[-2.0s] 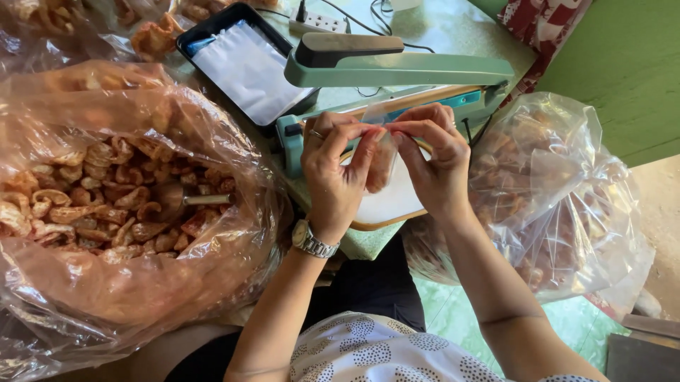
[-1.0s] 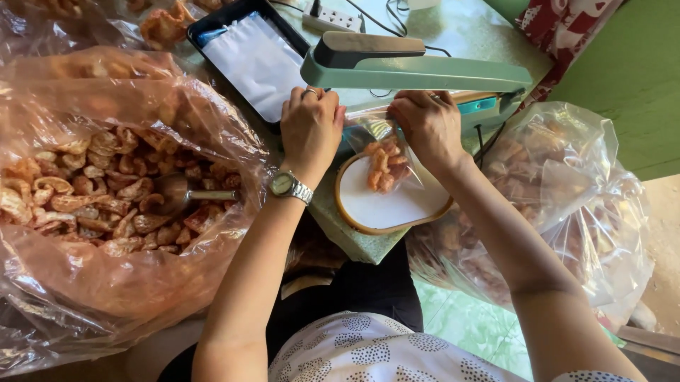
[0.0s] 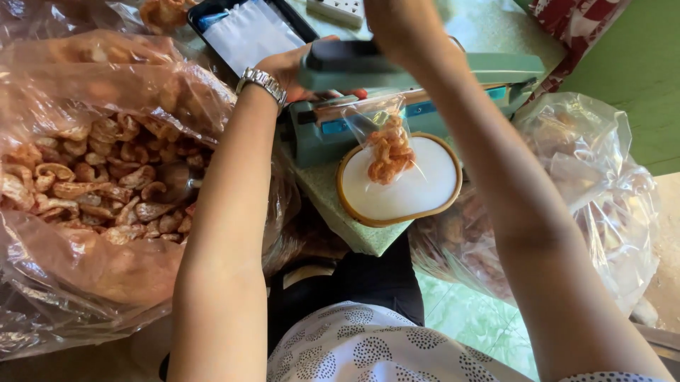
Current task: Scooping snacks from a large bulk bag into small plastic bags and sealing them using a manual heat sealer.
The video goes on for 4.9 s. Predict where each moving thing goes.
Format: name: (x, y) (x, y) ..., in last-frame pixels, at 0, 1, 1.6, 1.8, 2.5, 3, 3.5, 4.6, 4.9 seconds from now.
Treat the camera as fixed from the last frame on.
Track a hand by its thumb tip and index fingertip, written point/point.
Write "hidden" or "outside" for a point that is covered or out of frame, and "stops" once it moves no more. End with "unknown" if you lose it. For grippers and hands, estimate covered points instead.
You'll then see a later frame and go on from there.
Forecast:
small clear plastic snack bag: (387, 145) (387, 147) (387, 147) (395, 142) (389, 117) (386, 126) (342, 164) (242, 64) (89, 89)
green heat sealer lever: (413, 53) (391, 65) (361, 48) (374, 49) (74, 301) stops
left hand: (350, 57)/(359, 75) (357, 23)/outside (365, 24)/outside (372, 23)/(332, 5) outside (353, 76)/(344, 83) (254, 50)/(246, 56) (86, 198)/(68, 190) (119, 192)/(110, 165)

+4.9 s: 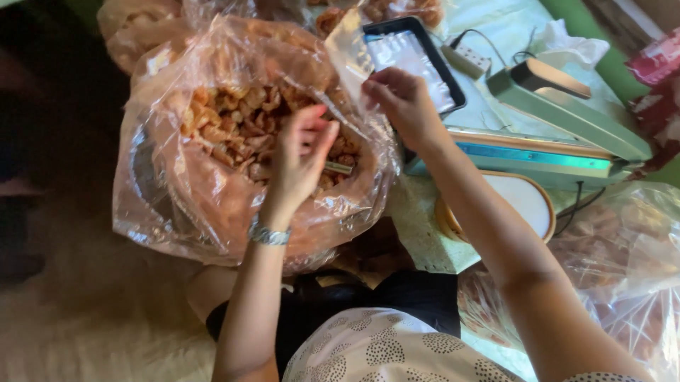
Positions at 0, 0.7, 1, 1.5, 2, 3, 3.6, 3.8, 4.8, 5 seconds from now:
small clear plastic snack bag: (351, 58) (191, 137) (181, 149) (196, 143) (181, 148) (178, 132) (225, 120) (235, 113) (283, 133) (285, 135)
metal scoop: (329, 166) (293, 152) (286, 141) (280, 153) (294, 162) (293, 134) (302, 132) (303, 130) (310, 121) (308, 121)
left hand: (335, 126)/(327, 110) (199, 132)/(184, 123) (187, 145)/(179, 138) (198, 148)/(184, 147) (192, 153)/(181, 139) (180, 140)/(178, 134) (238, 130)/(238, 126) (247, 127)/(246, 120) (275, 126)/(276, 122) (277, 128)/(276, 123)
right hand: (371, 87)/(367, 89) (332, 165)/(335, 163) (326, 142)/(316, 129) (321, 145)/(294, 132) (329, 139)/(324, 152) (323, 158)/(326, 148) (340, 159)/(346, 155) (347, 145)/(341, 135) (361, 97)/(371, 107) (357, 99)/(368, 108)

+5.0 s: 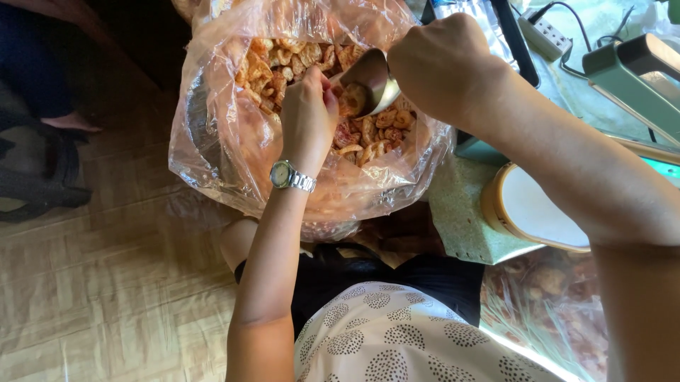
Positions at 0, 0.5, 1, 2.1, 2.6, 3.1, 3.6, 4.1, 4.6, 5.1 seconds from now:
small clear plastic snack bag: (336, 100) (313, 102) (331, 96) (419, 76) (469, 72) (518, 92) outside (657, 166) (651, 156) (624, 197)
metal scoop: (368, 84) (376, 99) (336, 134) stops
left hand: (328, 93)/(327, 87) (298, 78)/(297, 73) (311, 65)/(308, 60) (368, 126)/(429, 88) (438, 143)/(453, 81) (476, 154)/(466, 133) (600, 166)/(596, 133) (633, 172)/(657, 145) (645, 140)/(624, 143) (601, 133)/(589, 119)
right hand: (422, 66)/(432, 77) (438, 97)/(432, 84) (371, 103)/(374, 56) (421, 9)/(425, 15) (478, 89)/(455, 85) unknown

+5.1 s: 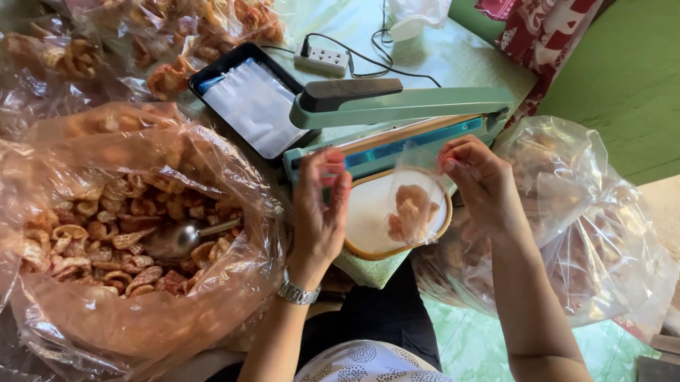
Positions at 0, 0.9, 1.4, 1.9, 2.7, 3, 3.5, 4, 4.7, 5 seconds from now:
small clear plastic snack bag: (414, 202) (390, 214) (372, 194) (377, 186) (374, 194) (374, 197) (374, 197) (374, 197) (384, 189) (383, 183)
green heat sealer lever: (402, 105) (402, 105) (402, 105) (402, 105) (402, 129) (402, 136) (408, 137) (398, 140) (408, 143) (409, 134)
left hand: (352, 171)/(342, 154) (378, 181)/(359, 191) (346, 147)/(326, 152) (345, 144)/(332, 141) (331, 120)/(342, 129) (320, 98)/(318, 126) (332, 93)/(305, 62) (327, 94)/(301, 63) (354, 93)/(333, 112) (357, 86)/(331, 110)
right hand: (443, 162)/(442, 168) (434, 174)/(433, 184) (385, 142)/(395, 147) (382, 134)/(390, 138) unknown

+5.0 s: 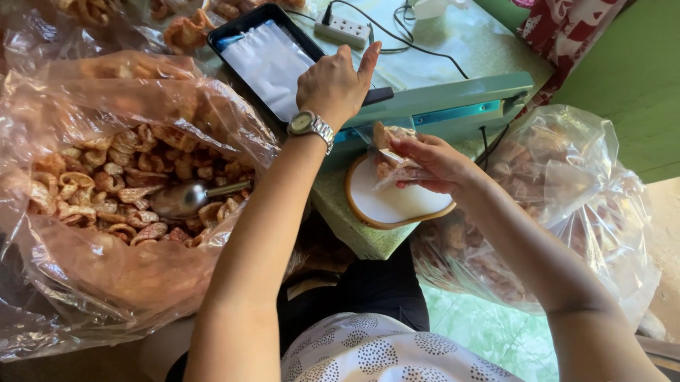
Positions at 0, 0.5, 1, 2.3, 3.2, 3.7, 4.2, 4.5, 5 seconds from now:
small clear plastic snack bag: (393, 152) (390, 145) (389, 143) (199, 244) hidden hidden hidden hidden hidden
small clear plastic snack bag: hidden hidden hidden hidden hidden hidden (277, 103) (239, 46) (113, 172)
green heat sealer lever: (423, 102) (409, 79) stops
left hand: (377, 50)/(346, 78) outside/(328, 10) (363, 99)/(355, 102) (155, 244)/(90, 214) (150, 259)/(123, 236) (152, 256)/(130, 231) (163, 255)/(142, 230) (148, 244)/(125, 218) (122, 218)/(123, 215)
right hand: (402, 141)/(387, 149) (394, 141)/(391, 143) (393, 140)/(390, 142) (212, 250)/(200, 230) (285, 122)/(287, 110) (280, 116)/(282, 105) (279, 115)/(283, 108) (246, 78)/(250, 77) (150, 202)/(153, 201)

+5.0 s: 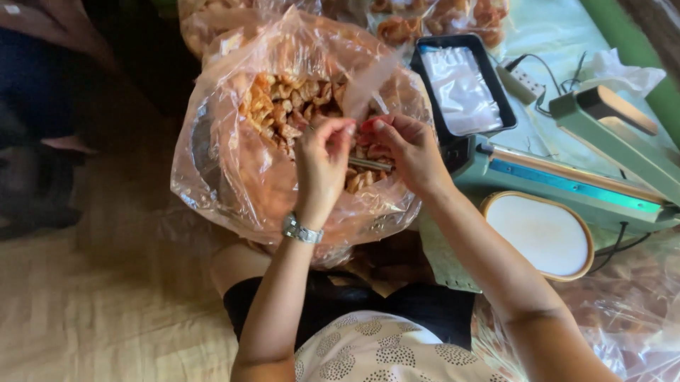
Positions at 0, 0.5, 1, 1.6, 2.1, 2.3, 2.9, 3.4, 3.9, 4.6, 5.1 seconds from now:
small clear plastic snack bag: (367, 93) (271, 124) (277, 135) (264, 132) (252, 142) (249, 132) (255, 109) (267, 105) (253, 116) (276, 122) (293, 101)
metal scoop: (353, 161) (320, 156) (331, 146) (330, 158) (326, 161) (325, 148) (334, 122) (331, 152) (331, 156) (330, 166) (330, 166)
curled fried snack piece: hidden hidden hidden hidden hidden hidden hidden hidden (306, 149) (324, 147) (335, 124)
left hand: (351, 127)/(352, 125) (285, 124)/(276, 130) (266, 136)/(268, 131) (261, 141)/(263, 130) (243, 135)/(246, 132) (233, 132)/(232, 125) (262, 121)/(271, 118) (277, 127)/(282, 122) (260, 141)/(265, 134) (295, 136)/(299, 129) (312, 132)/(313, 128)
right hand: (371, 126)/(368, 128) (355, 161)/(353, 158) (368, 142)/(367, 145) (354, 158)/(350, 157) (358, 163)/(350, 154) (357, 160)/(351, 150) (364, 150)/(367, 139) (369, 160)/(367, 154) (318, 155)/(311, 153) (353, 156)/(346, 150) (357, 126)/(354, 128)

